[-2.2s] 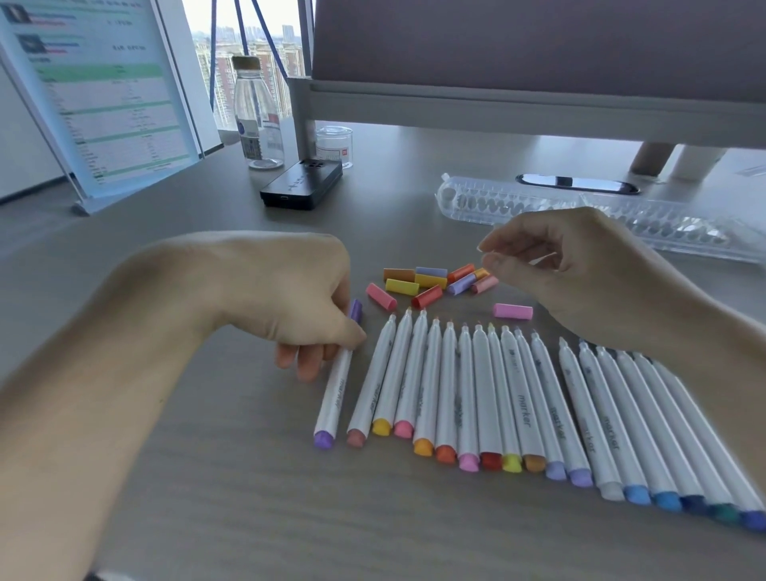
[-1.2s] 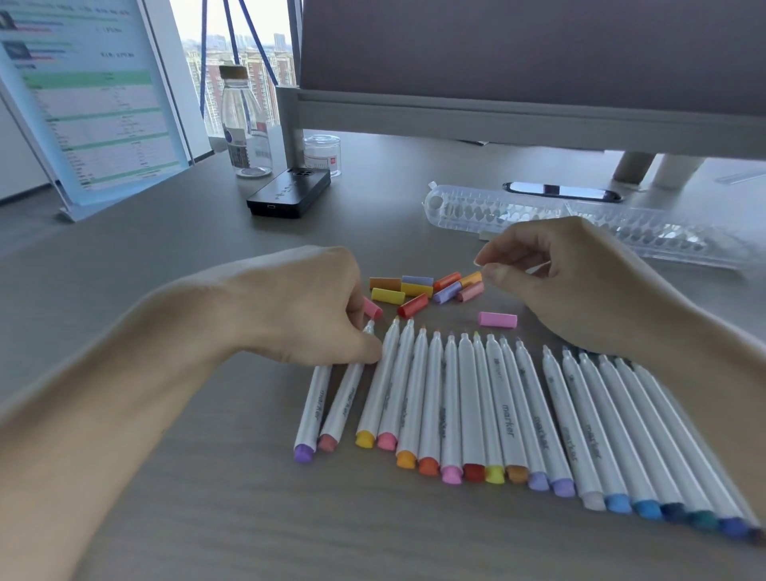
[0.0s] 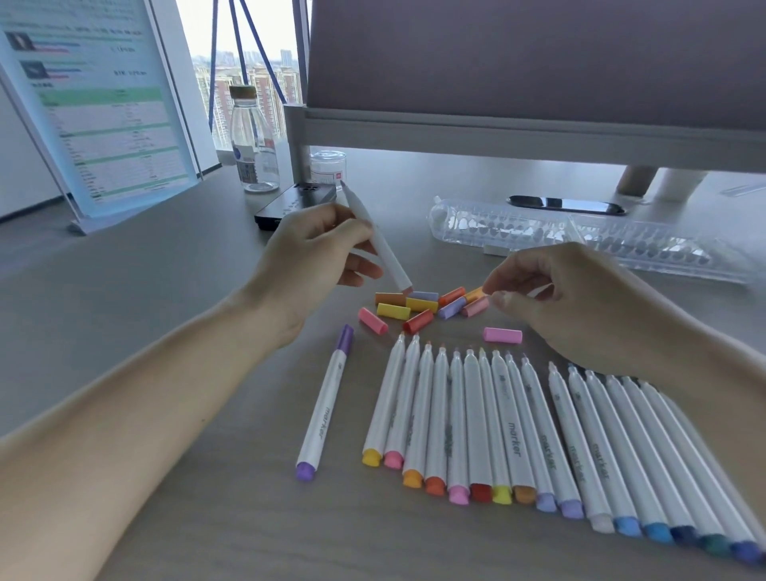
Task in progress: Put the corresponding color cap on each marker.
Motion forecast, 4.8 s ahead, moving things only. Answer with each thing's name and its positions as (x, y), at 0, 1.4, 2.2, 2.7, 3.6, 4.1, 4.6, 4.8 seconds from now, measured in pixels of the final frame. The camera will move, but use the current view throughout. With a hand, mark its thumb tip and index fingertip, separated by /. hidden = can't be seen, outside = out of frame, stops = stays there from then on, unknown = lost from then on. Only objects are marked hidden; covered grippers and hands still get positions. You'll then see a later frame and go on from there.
white marker with dusty rose end: (376, 238) (397, 238) (371, 252) (394, 261) (378, 322) (348, 406) (337, 405) (337, 407)
dusty rose cap: (476, 307) hidden (475, 252) (464, 265) (440, 282) (373, 347) (362, 344) (362, 344)
left hand: (360, 223)/(376, 233) (385, 229)/(397, 236) (413, 255)/(426, 242) (417, 268)/(429, 256) (420, 308)/(398, 314) (373, 365)/(325, 386) (370, 360)/(326, 363) (415, 341)/(364, 353)
right hand: (496, 293)/(485, 296) (507, 265)/(481, 266) (490, 257)/(485, 249) (473, 269)/(471, 267) (462, 282)/(449, 268) (475, 257)/(466, 259) stops

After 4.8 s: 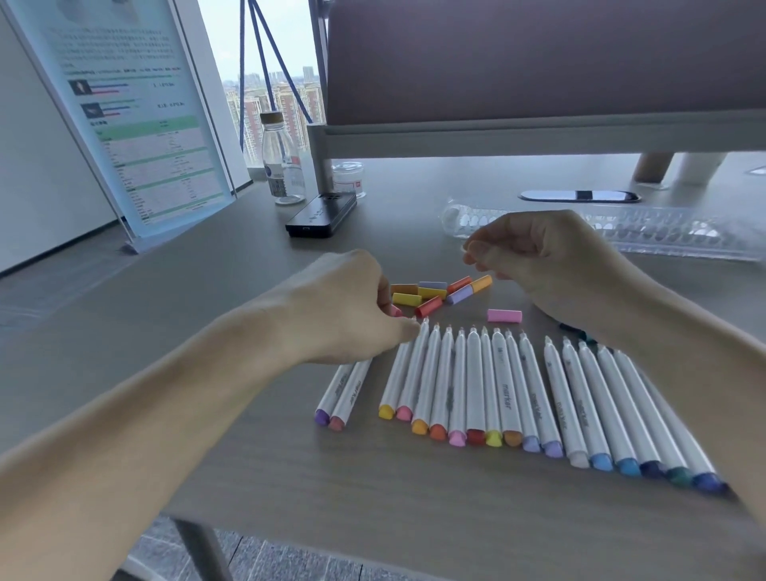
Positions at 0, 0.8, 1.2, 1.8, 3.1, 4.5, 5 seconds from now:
white marker with golden yellow end: (399, 369) (395, 371) (398, 273) (382, 239) (401, 260) (374, 313) (375, 381)
golden yellow cap: (432, 292) (432, 292) (432, 292) (432, 292) (492, 276) (423, 283) (395, 332)
left hand: (422, 319)/(379, 331) (412, 334)/(370, 336) (405, 249)/(399, 275) (375, 228)/(383, 244) (413, 262)/(418, 259) (432, 290)/(388, 304) (392, 343)/(346, 346)
right hand: (470, 247)/(464, 251) (474, 245)/(466, 250) (472, 273)/(471, 278) (432, 283)/(432, 280) (505, 288)/(502, 287) (479, 271)/(467, 247) (479, 276)/(468, 272)

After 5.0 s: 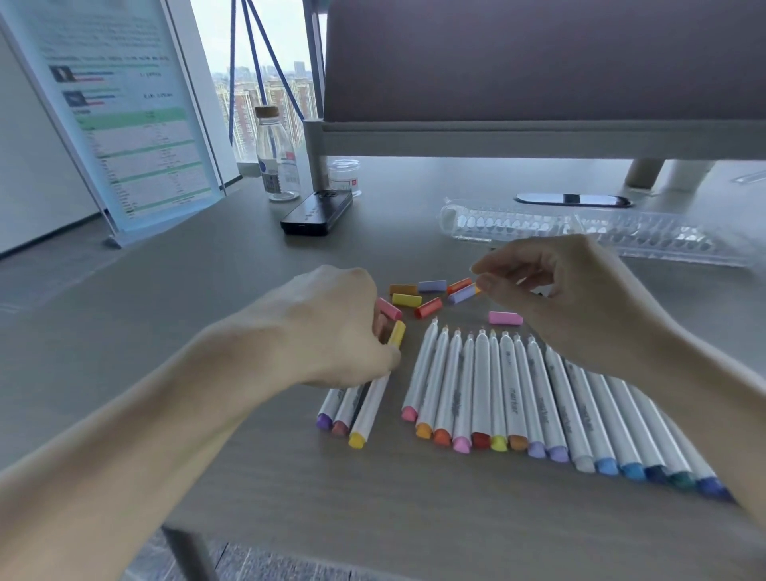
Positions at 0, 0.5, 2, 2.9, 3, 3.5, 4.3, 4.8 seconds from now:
white marker with coral pink end: (421, 369) (421, 369) (365, 241) (350, 223) (360, 225) (400, 258) (406, 270) (405, 269)
coral pink cap: (389, 310) (389, 310) (389, 310) (434, 274) (439, 270) (488, 260) (464, 278) (464, 271)
left hand: (394, 346)/(347, 349) (413, 324)/(371, 338) (367, 227)/(363, 257) (349, 212)/(355, 246) (351, 216)/(365, 242) (405, 262)/(409, 265) (420, 279)/(421, 275) (425, 278)/(423, 277)
right hand: (483, 280)/(471, 275) (479, 286)/(468, 286) (407, 292)/(420, 300) (389, 260)/(399, 275) (429, 256)/(428, 268) (506, 264)/(494, 256) (466, 285)/(462, 275) (470, 280)/(466, 268)

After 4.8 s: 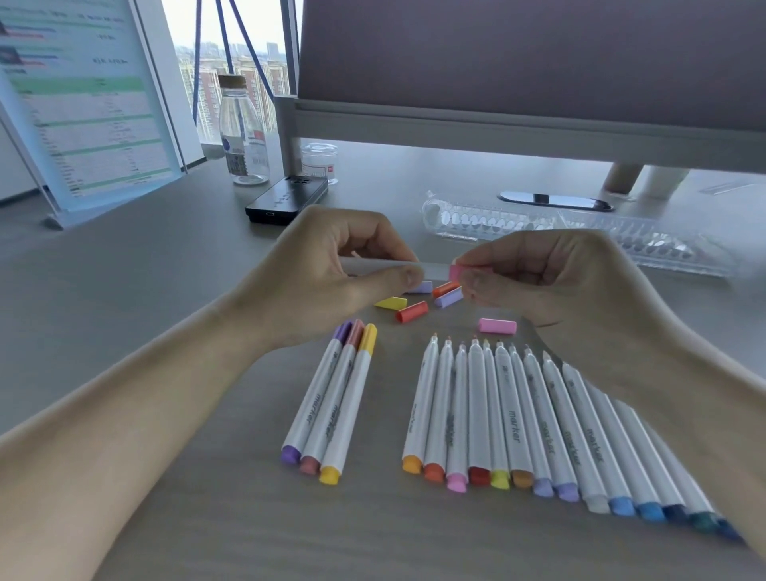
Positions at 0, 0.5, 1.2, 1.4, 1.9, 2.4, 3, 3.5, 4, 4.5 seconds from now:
white marker with coral pink end: (393, 270) (370, 344) (378, 398) (370, 398) stops
coral pink cap: (458, 273) (421, 309) (387, 336) (385, 336) hidden hidden (382, 337) stops
white marker with orange end: (424, 403) (424, 403) (424, 403) (424, 403) (422, 401) (406, 368) (397, 256) (398, 256) (415, 271) (425, 285)
orange cap: (470, 287) (470, 287) (470, 287) (470, 287) (470, 287) (470, 287) (470, 287) (468, 288) (503, 282) (490, 292)
left hand: (414, 280)/(411, 278) (430, 321)/(374, 329) (395, 365)/(350, 369) (391, 367)/(356, 367) (430, 358)/(393, 372) (427, 342)/(379, 357) (386, 245)/(394, 278) (402, 248)/(401, 275) (418, 273)/(418, 281) (421, 290)/(426, 290)
right hand: (466, 284)/(461, 270) (465, 271)/(459, 263) (475, 251)/(468, 256) (473, 250)/(466, 257) (475, 252)/(468, 259) (503, 239)/(492, 255) (510, 273)/(497, 268) (473, 286)/(473, 290) (507, 288)/(502, 288) (502, 296)/(494, 297)

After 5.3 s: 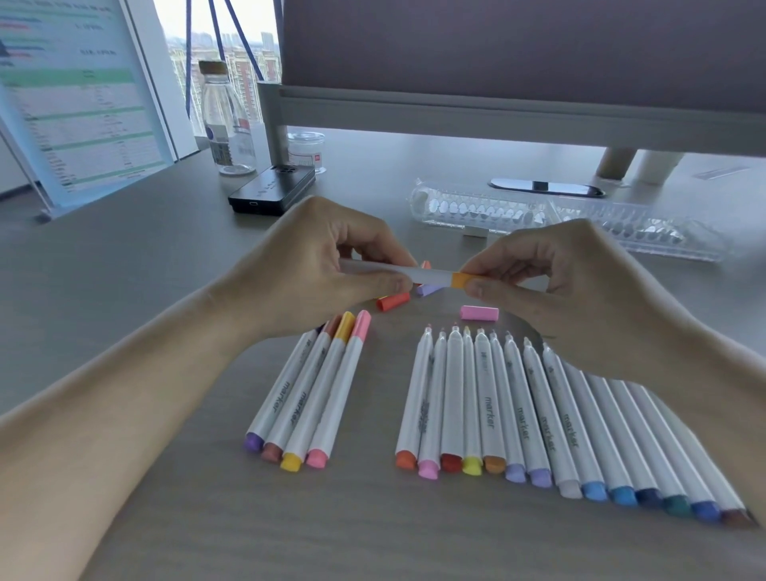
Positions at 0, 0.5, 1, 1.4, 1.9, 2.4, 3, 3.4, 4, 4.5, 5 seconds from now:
white marker with orange end: (396, 273) (389, 266) (366, 322) (375, 389) (364, 386) stops
orange cap: (463, 280) (457, 269) (397, 275) (402, 331) (378, 325) stops
white marker with red-orange end: (416, 397) (416, 397) (416, 397) (416, 397) (416, 397) (416, 397) (416, 397) (413, 394) (378, 275) (364, 265) (358, 261)
left hand: (419, 286)/(418, 278) (408, 274)/(406, 268) (390, 305)/(357, 328) (402, 350)/(344, 353) (396, 359)/(345, 357) (391, 265)/(357, 284) (436, 319)/(393, 328) (431, 341)/(376, 344) (384, 225)/(377, 265) (377, 221)/(385, 252) (378, 216)/(383, 251)
right hand: (471, 288)/(462, 287) (468, 273)/(457, 276) (488, 246)/(473, 251) (483, 250)/(471, 256) (481, 250)/(471, 260) (484, 250)/(474, 266) (482, 272)/(473, 277) (483, 272)/(474, 279) (484, 275)/(474, 281) (420, 263)/(426, 247) (416, 263)/(419, 264)

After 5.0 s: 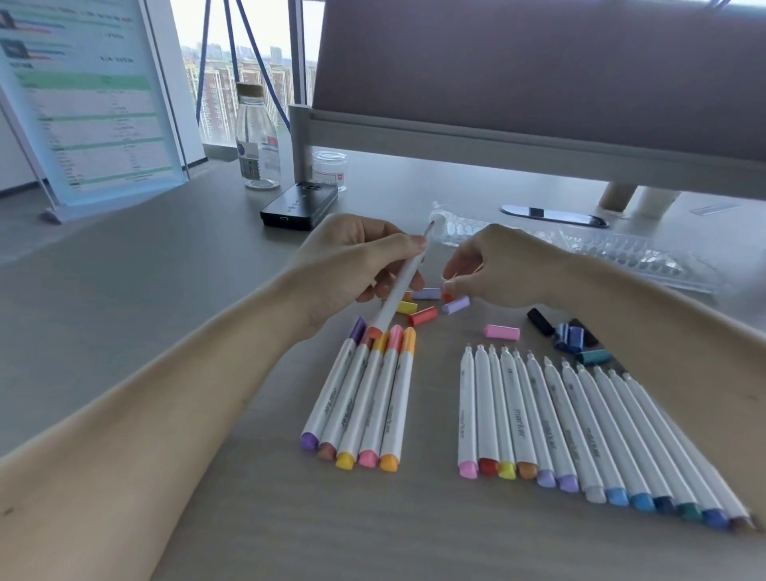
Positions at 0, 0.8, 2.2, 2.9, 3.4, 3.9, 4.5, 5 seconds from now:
white marker with red-orange end: (402, 281) (398, 276) (424, 302) (424, 302) (424, 303) (427, 300) (436, 317) (437, 382)
red-orange cap: (448, 295) (466, 274) (486, 309) (482, 311) (481, 313) (486, 301) (488, 300) (459, 339)
left hand: (417, 241)/(419, 272) (416, 245)/(420, 268) (453, 311)/(461, 305) (460, 313)/(457, 312) (463, 313)/(459, 311) (452, 292)/(458, 303) (460, 316)/(455, 317) (445, 357)/(412, 385)
right hand: (442, 283)/(444, 284) (469, 277)/(472, 277) (487, 318)/(486, 312) (486, 321)/(485, 316) (483, 324)/(483, 317) (490, 313)/(487, 307) (492, 303)/(484, 297) (517, 274)/(501, 291)

